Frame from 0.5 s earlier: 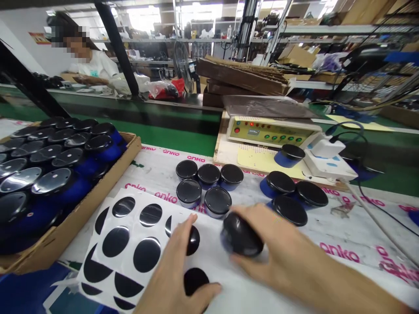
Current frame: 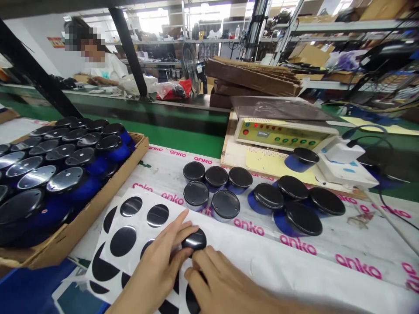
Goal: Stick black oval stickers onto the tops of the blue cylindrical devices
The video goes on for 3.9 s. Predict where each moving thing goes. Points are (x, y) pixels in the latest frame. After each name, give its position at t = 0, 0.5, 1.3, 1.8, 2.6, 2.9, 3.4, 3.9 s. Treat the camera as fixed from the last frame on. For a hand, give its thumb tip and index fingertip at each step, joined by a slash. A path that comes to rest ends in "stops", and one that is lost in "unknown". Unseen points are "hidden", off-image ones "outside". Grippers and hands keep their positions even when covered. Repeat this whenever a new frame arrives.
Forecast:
black oval sticker: (192, 297) (236, 250) (243, 174) (242, 176) (242, 178) (244, 178) (244, 178) hidden
blue cylindrical device with black top: (302, 160) (302, 160) (302, 160) (302, 160) (302, 160) (302, 160) (279, 158) (246, 207)
left hand: (182, 244)/(188, 210) (194, 224)/(202, 197) (241, 188)/(237, 153) (240, 189)/(237, 155) (241, 189)/(238, 156) (244, 187)/(250, 170) (278, 186)/(269, 138) (254, 228)/(238, 155)
right hand: (200, 281)/(192, 279) (249, 213)/(252, 224) (245, 161)/(252, 170) (246, 164)/(252, 171) (246, 167)/(252, 168) (263, 156)/(261, 157) (289, 160)/(279, 140) (258, 202)/(240, 185)

